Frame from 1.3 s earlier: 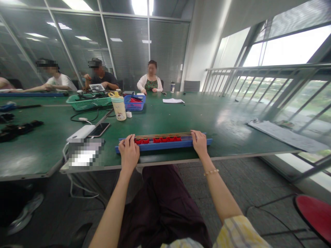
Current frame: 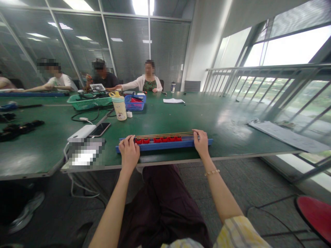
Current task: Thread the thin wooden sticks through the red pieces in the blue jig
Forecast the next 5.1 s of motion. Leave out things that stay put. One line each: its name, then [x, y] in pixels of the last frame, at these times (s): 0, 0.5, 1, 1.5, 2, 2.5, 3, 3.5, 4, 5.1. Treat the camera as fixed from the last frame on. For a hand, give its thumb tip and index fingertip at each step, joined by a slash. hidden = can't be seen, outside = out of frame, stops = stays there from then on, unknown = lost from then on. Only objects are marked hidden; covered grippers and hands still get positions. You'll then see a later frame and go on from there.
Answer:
bunch of thin wooden sticks: [165, 134] [167, 134] [169, 133] [172, 132] [172, 134] [174, 134] [173, 132] [172, 133] stops
right hand: [195, 133]/[192, 131] [196, 133]/[194, 132] [200, 132]/[198, 132] [204, 132]/[201, 132] [202, 132]/[199, 132] [202, 132]/[199, 132] [199, 125]/[197, 127] [197, 130]/[193, 130] [196, 133]/[192, 135] [200, 131]/[194, 131]

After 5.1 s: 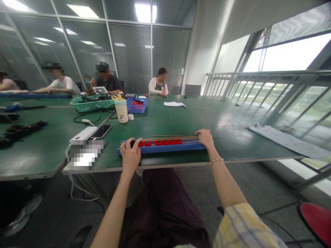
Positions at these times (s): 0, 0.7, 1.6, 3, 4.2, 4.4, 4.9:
right hand: [201, 134]/[196, 135] [201, 135]/[198, 134] [197, 135]/[196, 138] [208, 134]/[205, 137] [205, 133]/[202, 135] [205, 131]/[202, 133] [196, 133]/[196, 133]

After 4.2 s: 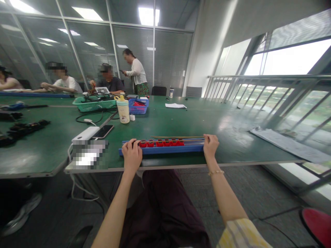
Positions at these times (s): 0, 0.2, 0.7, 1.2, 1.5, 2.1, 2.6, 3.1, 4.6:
right hand: [206, 135]/[204, 137] [206, 133]/[203, 135] [197, 134]/[197, 135] [200, 138]/[195, 140] [198, 138]/[194, 140] [198, 137]/[195, 140] [199, 138]/[195, 140] [199, 138]/[195, 140] [204, 136]/[201, 136]

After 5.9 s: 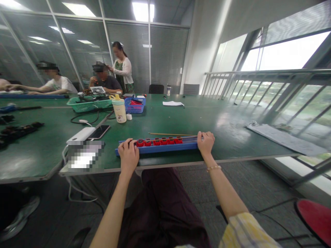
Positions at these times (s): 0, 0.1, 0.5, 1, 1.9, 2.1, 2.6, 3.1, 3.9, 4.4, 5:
right hand: [200, 133]/[199, 138] [202, 133]/[201, 138] [209, 135]/[205, 138] [210, 134]/[207, 136] [200, 133]/[200, 134] [199, 133]/[199, 135] [195, 134]/[195, 136] [190, 134]/[190, 136] [189, 137]/[190, 136] [192, 136]/[191, 135] unknown

